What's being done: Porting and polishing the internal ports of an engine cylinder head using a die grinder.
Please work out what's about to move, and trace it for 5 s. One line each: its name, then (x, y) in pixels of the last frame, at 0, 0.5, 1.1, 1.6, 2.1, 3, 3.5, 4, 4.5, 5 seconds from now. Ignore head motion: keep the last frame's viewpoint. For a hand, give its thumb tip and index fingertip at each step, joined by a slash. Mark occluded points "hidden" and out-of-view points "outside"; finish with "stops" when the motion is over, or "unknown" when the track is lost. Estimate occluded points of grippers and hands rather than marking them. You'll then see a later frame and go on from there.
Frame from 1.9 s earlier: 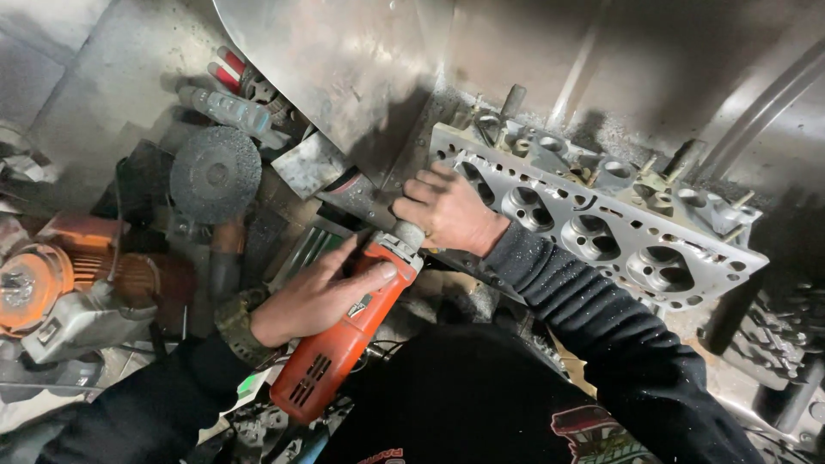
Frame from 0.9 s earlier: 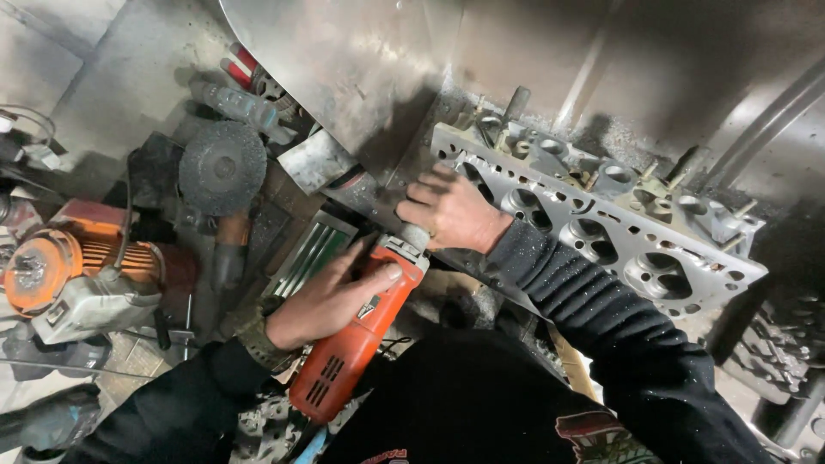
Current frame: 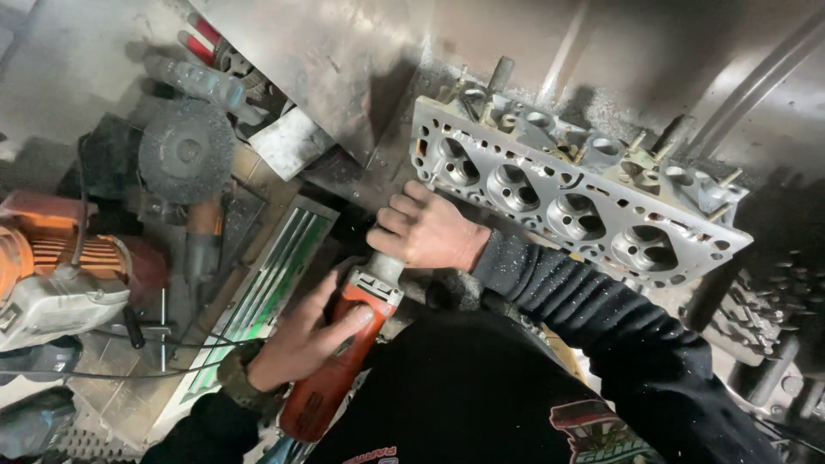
orange die grinder: (367, 307) (357, 331) (372, 250) (550, 289) (606, 277) (609, 271) (608, 263) (604, 259) stops
left hand: (363, 316)/(366, 268) (350, 342)/(363, 300) (388, 262)/(369, 209) (518, 323)/(507, 253) (568, 216)/(574, 214) (584, 205)/(576, 204) (578, 200)/(577, 197) (572, 198)/(575, 195) (573, 201)/(575, 198) (573, 205)/(571, 204)
right hand: (386, 236)/(385, 232) (386, 270)/(382, 267) (389, 299)/(420, 233) (553, 318)/(560, 264) (615, 294)/(612, 232) (600, 289)/(604, 221) (596, 283)/(606, 208) (588, 277)/(596, 205) (589, 282)/(605, 209) (589, 285)/(600, 214)

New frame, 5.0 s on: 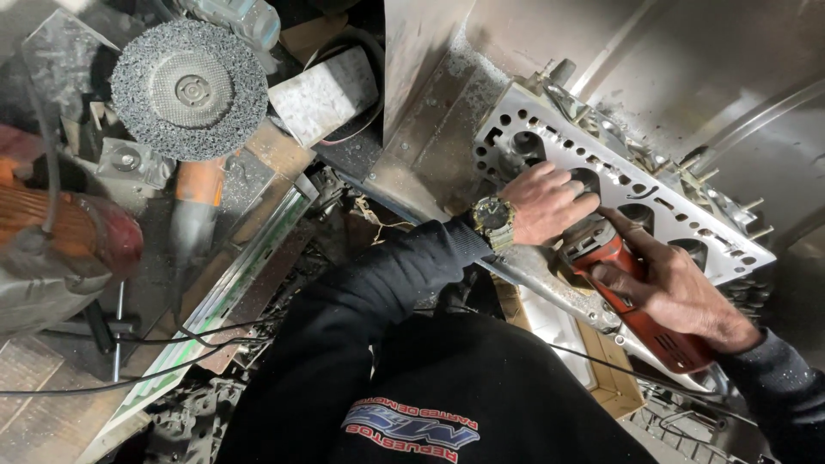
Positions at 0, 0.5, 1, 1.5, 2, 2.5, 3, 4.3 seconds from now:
orange die grinder: (603, 258) (601, 259) (603, 257) (606, 257) (592, 263) (555, 297) (533, 311) (452, 231)
left hand: (577, 201)/(579, 200) (566, 211)/(575, 203) (573, 206)/(577, 204) (584, 201)/(584, 198) (562, 218)/(570, 212) (558, 244)/(549, 243) (527, 257)/(521, 262) (414, 239)/(413, 235)
right hand: (604, 278)/(610, 213) (608, 275)/(603, 214) (604, 281)/(606, 213) (607, 279)/(611, 212) (599, 278)/(595, 224) (540, 325)/(565, 251) (509, 340)/(537, 268) (478, 262)/(537, 204)

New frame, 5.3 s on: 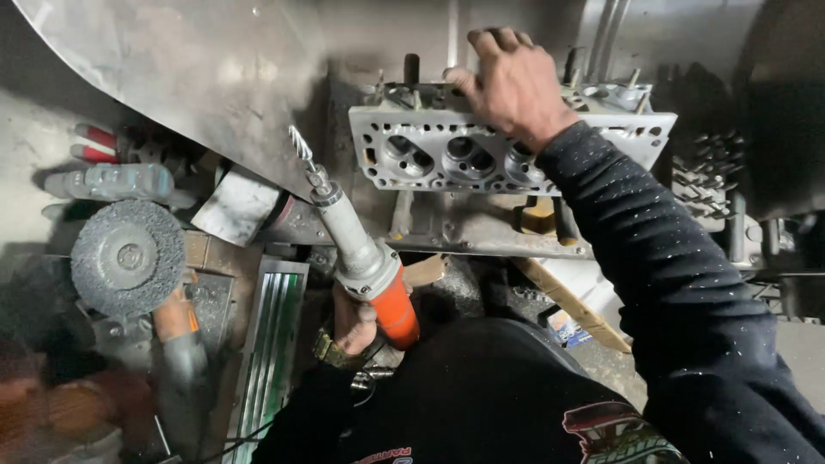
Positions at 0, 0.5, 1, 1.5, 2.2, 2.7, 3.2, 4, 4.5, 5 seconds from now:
orange die grinder: (374, 281) (322, 265) (342, 257) (328, 179) (332, 157) (328, 201) (344, 283) (348, 274) (344, 270) (329, 269)
aluminum engine cylinder head: (508, 142) (493, 131) (514, 135) (507, 131) (512, 133) (497, 146) (506, 153) stops
left hand: (385, 305)/(390, 266) (332, 285)/(338, 259) (342, 279)/(350, 249) (332, 180)/(331, 175) (320, 152)/(340, 157) (329, 200)/(347, 193) (317, 284)/(357, 285) (316, 263)/(352, 266) (329, 245)/(356, 250) (321, 227)/(331, 201)
right hand: (447, 71)/(479, 36) (519, 39)/(532, 15) (658, 123)/(661, 122) (644, 100)/(611, 98) (650, 100)/(627, 101) (632, 107)/(603, 115) (387, 216)/(351, 208) (354, 187)/(352, 185) (354, 188)/(359, 177) (350, 195)/(354, 172)

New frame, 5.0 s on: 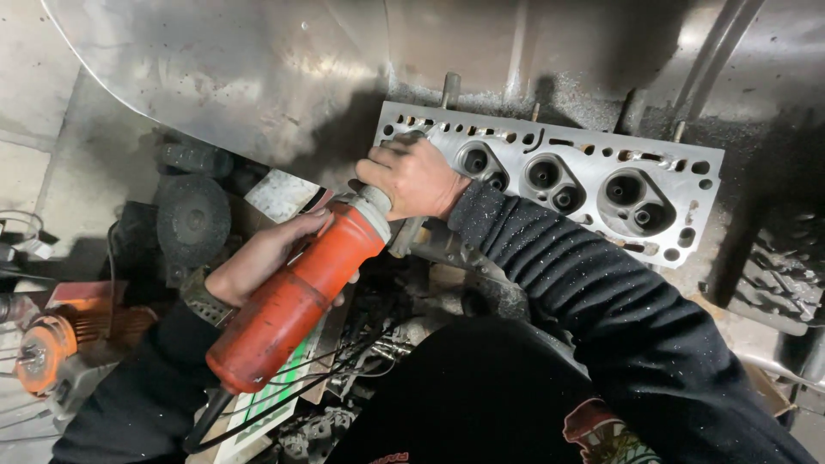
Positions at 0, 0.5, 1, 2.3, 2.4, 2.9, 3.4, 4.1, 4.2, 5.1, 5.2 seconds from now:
orange die grinder: (329, 258) (329, 257) (325, 252) (302, 197) (298, 195) (290, 192) (292, 207) (293, 209) (293, 210) (302, 222) (301, 223)
left hand: (320, 219)/(346, 198) (322, 215)/(338, 237) (317, 229)/(344, 219) (308, 160)/(304, 147) (318, 163)/(308, 148) (303, 148)/(319, 173) (303, 169)/(311, 181) (303, 168)/(316, 192) (300, 170)/(316, 180) (309, 180)/(309, 225) (306, 180)/(319, 213)
right hand: (357, 195)/(371, 175) (357, 196)/(373, 178) (357, 186)/(367, 174) (350, 158)/(368, 145) (340, 156)/(364, 148) (338, 154)/(358, 138) (338, 155)/(360, 150) (343, 160)/(360, 150) (344, 162)/(359, 150) (346, 167)/(361, 159) (346, 170)/(359, 155)

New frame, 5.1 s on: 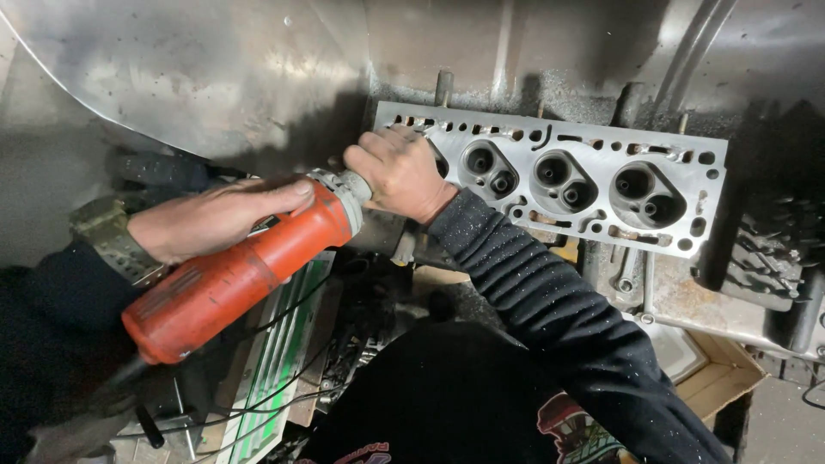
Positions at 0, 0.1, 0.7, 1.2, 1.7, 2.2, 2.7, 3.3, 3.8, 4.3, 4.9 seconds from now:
orange die grinder: (297, 235) (296, 235) (309, 248) (324, 260) (373, 258) (374, 262) (371, 259) (378, 240) (384, 232) (493, 325) (679, 380)
left hand: (304, 187)/(305, 238) (300, 187)/(316, 224) (314, 195)/(343, 229) (330, 216)/(358, 233) (384, 208)/(382, 235) (377, 213)/(369, 245) (369, 220)/(389, 256) (385, 192)/(371, 221) (403, 184)/(387, 211) (472, 286)/(475, 297) (713, 351)/(662, 384)
right hand: (344, 170)/(361, 161) (343, 174)/(359, 157) (353, 179)/(364, 165) (355, 184)/(372, 175) (408, 199)/(428, 178) (418, 187)/(428, 180) (417, 191)/(426, 177) (435, 171)/(443, 172) (449, 163)/(457, 169) (549, 229)/(548, 233) (720, 285)/(700, 274)

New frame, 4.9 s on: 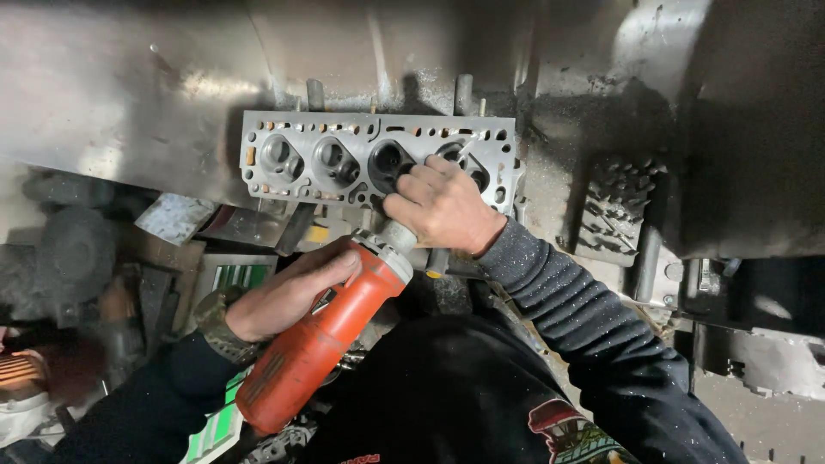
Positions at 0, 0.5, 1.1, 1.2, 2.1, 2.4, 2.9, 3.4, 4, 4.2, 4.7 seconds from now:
orange die grinder: (361, 291) (404, 305) (440, 314) (450, 319) (489, 348) (488, 349) (485, 347) (486, 348) (462, 339) (454, 336) (432, 317)
left hand: (361, 261)/(347, 296) (397, 269)/(404, 281) (435, 282)/(432, 303) (439, 295)/(443, 312) (463, 323)/(479, 335) (465, 316)/(474, 328) (459, 324)/(475, 331) (469, 329)/(487, 341) (431, 312)/(434, 341) (441, 315)/(440, 345) (422, 298)/(428, 312)
right hand: (387, 212)/(404, 208) (433, 239)/(449, 221) (463, 225)/(476, 230) (465, 227)/(480, 234) (479, 261)/(495, 259) (479, 260)/(493, 259) (487, 262)/(497, 260) (485, 258)/(498, 260) (473, 257)/(483, 257) (470, 247)/(479, 251) (460, 242)/(473, 243)

